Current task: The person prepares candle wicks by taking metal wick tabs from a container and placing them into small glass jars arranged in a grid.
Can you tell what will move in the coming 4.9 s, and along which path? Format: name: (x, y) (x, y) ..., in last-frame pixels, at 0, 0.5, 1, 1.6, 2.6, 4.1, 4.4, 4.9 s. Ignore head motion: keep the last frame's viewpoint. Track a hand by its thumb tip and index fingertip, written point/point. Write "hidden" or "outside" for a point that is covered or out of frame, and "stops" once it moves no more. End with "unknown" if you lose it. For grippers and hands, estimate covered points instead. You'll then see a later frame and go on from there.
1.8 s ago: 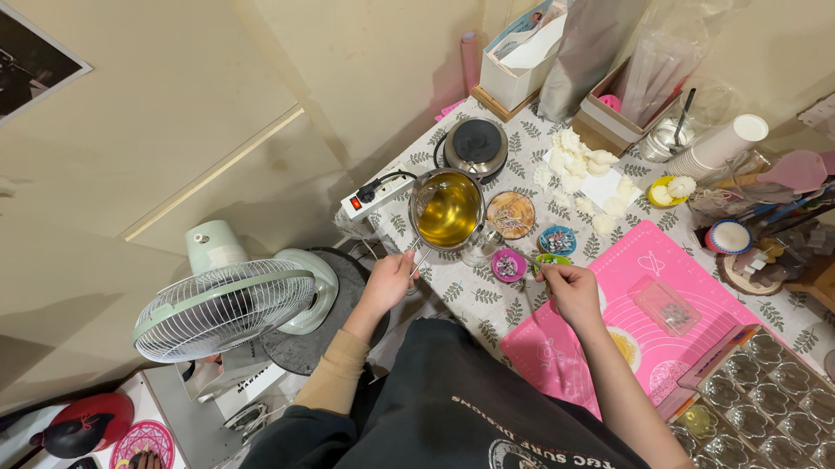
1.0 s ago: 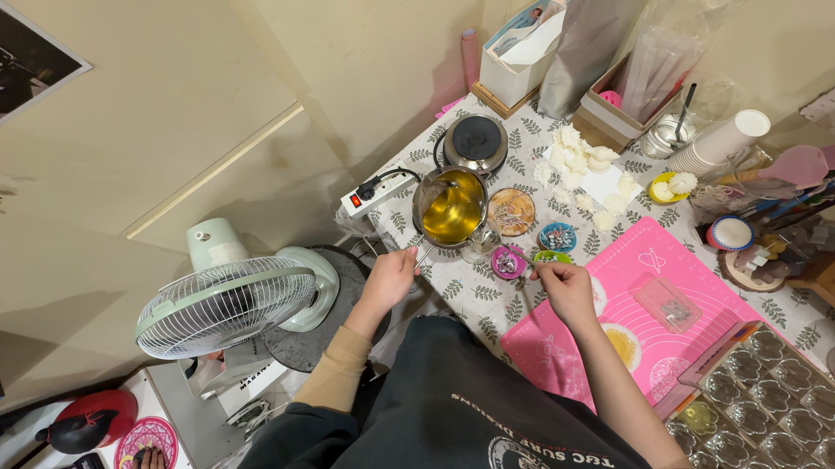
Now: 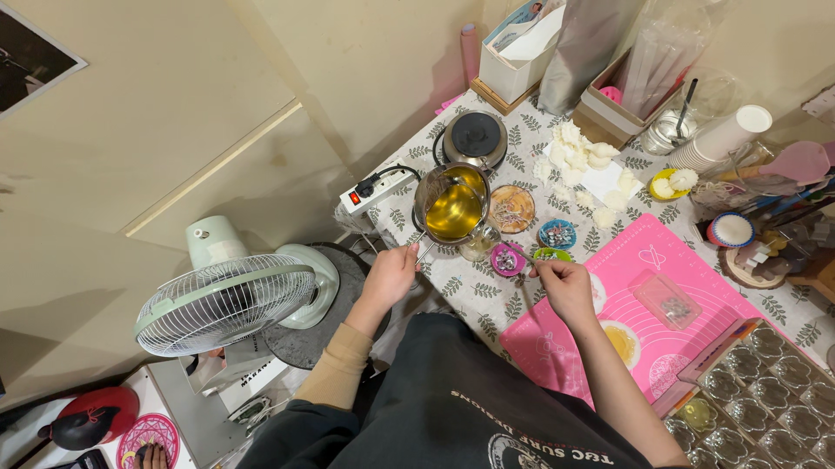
steel melting pot with wire handle: (451, 203) (452, 202) (452, 203) (452, 204) (449, 178) (475, 116) stops
left hand: (417, 244)/(415, 265) (418, 245)/(415, 265) (417, 244)/(416, 265) (418, 245)/(415, 266) (413, 223)/(419, 249) (441, 155)/(448, 180) (441, 155)/(452, 175) (462, 253)/(455, 210)

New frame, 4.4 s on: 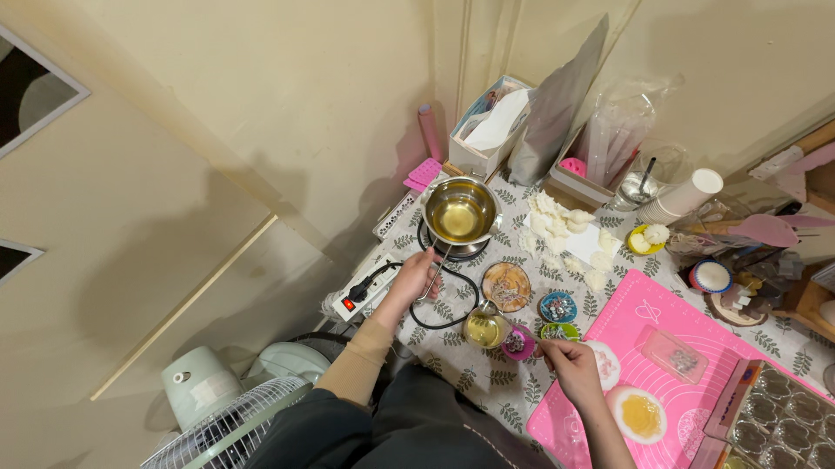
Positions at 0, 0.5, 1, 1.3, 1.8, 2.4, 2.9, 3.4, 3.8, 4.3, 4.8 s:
small glass beaker: (485, 327) (485, 327) (489, 330) (488, 333) (527, 332) outside outside outside outside outside outside
long metal spoon: (523, 330) (524, 338) (534, 346) (532, 350) (591, 359) outside outside outside outside outside outside
left hand: (430, 251)/(442, 266) (474, 355)/(458, 310) (497, 364)/(484, 306) (496, 358)/(483, 310) (538, 363)/(532, 305) outside/(795, 468) outside outside outside outside outside
right hand: (546, 344)/(537, 355) (550, 352)/(541, 364) (560, 361)/(552, 376) (554, 364)/(546, 379) (623, 389)/(611, 402) outside outside outside outside outside outside

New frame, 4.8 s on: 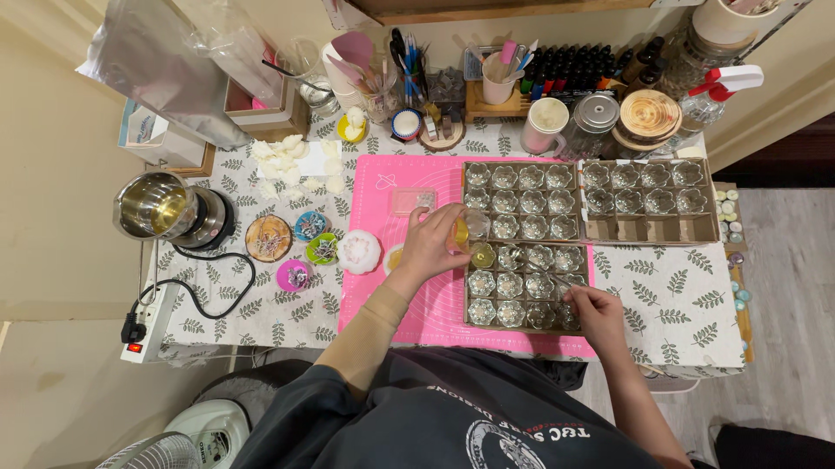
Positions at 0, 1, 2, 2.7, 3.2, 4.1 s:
small glass beaker: (470, 228) (482, 239) (492, 233) (480, 230) (484, 229) (497, 236)
long metal spoon: (545, 274) (551, 273) (520, 254) (547, 276) (543, 274) (518, 253)
left hand: (469, 252)/(463, 208) (480, 265)/(483, 215) (484, 264)/(489, 215) (476, 258)/(479, 210) (481, 257)/(482, 208) (491, 267)/(497, 216)
right hand: (575, 288)/(566, 298) (586, 288)/(575, 302) (544, 266)/(537, 278) (576, 293)/(567, 305) (564, 291)/(561, 297) (537, 264)/(531, 273)

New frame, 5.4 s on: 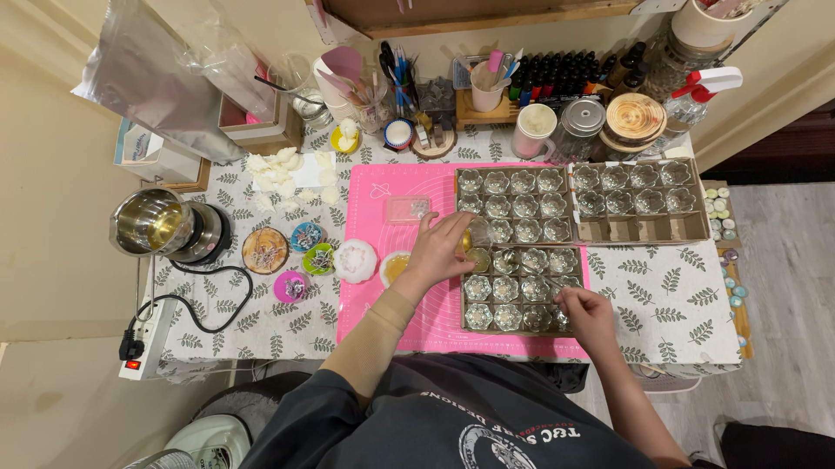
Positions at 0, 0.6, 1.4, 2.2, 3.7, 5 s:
small glass beaker: (474, 236) (477, 240) (492, 244) (477, 238) (490, 240) (475, 239)
long metal spoon: (540, 276) (542, 273) (509, 258) (539, 270) (509, 254) (518, 258)
left hand: (471, 263)/(472, 215) (473, 267)/(474, 221) (487, 272)/(492, 221) (471, 262)/(475, 216) (484, 270)/(489, 220) (470, 268)/(473, 218)
right hand: (566, 288)/(557, 299) (568, 292)/(563, 296) (526, 264)/(519, 279) (570, 285)/(563, 299) (525, 262)/(522, 271) (550, 271)/(544, 284)

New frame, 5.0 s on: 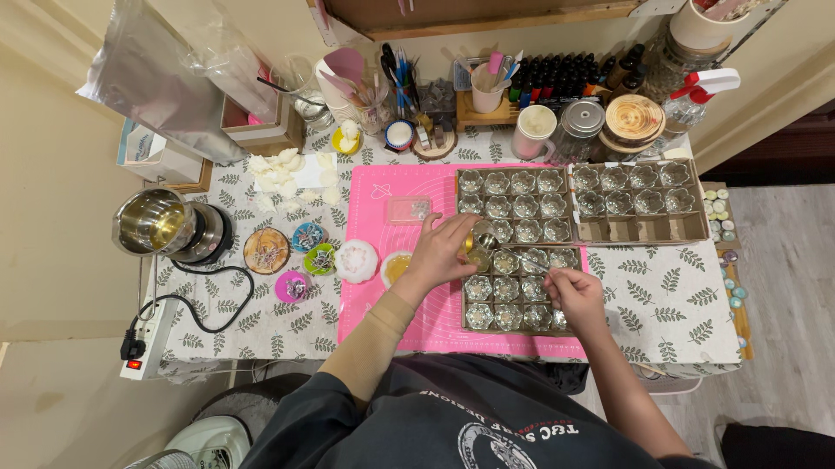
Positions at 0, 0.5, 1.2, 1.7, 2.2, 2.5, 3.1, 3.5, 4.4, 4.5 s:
small glass beaker: (479, 238) (473, 239) (472, 237) (478, 239) (489, 249) (491, 250) (494, 239) (499, 233) (505, 230) (506, 230)
long metal spoon: (522, 258) (538, 270) (537, 276) (547, 269) (511, 262) (508, 261) (526, 261) (562, 271) (566, 275) (570, 273)
left hand: (474, 268)/(477, 218) (470, 264)/(472, 219) (468, 266)/(471, 220) (473, 268)/(476, 220) (483, 274)/(486, 225) (483, 279)/(490, 228) (488, 267)/(493, 218) (491, 259)/(499, 210) stops
right hand: (554, 271)/(548, 284) (570, 284)/(562, 298) (556, 294)/(553, 298) (574, 286)/(567, 292) (528, 271)/(527, 276) (526, 269)/(523, 281) (558, 272)/(552, 285) (593, 287)/(584, 299) (578, 295)/(584, 306) (586, 293)/(586, 301)

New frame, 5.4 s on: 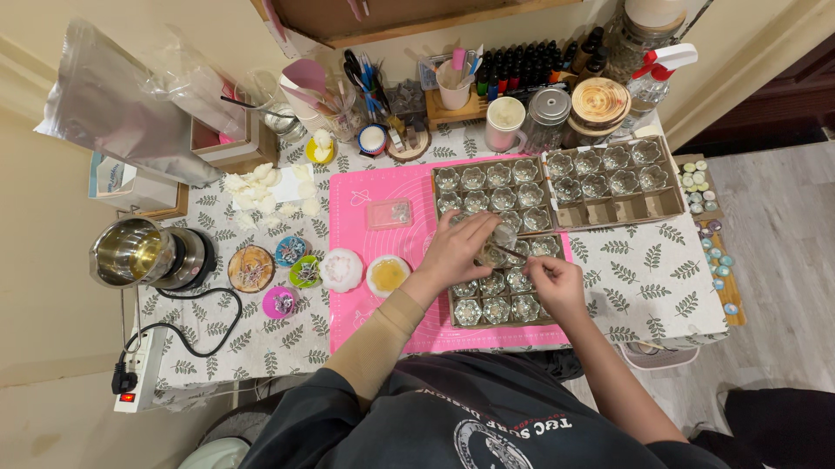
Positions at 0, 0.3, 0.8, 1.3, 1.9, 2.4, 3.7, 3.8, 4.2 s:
small glass beaker: (496, 242) (496, 241) (497, 234) (492, 227) (488, 228) (478, 229) (448, 246) (445, 242) (424, 241)
long metal spoon: (514, 254) (519, 253) (548, 256) (582, 267) (575, 269) (577, 260) (476, 251) (477, 255) (499, 266)
left hand: (488, 270)/(496, 219) (489, 267)/(494, 215) (491, 261)/(496, 210) (490, 256)/(495, 205) (483, 255)/(487, 204) (472, 257)/(474, 208) (446, 272)/(444, 225) (442, 271)/(439, 224) (428, 269)/(419, 224)
right hand: (531, 262)/(525, 272) (544, 261)/(538, 273) (579, 270)/(572, 283) (609, 282)/(598, 294) (589, 287)/(592, 294) (605, 282)/(593, 293) (503, 258)/(500, 272) (507, 260)/(503, 273) (530, 275)/(524, 288)

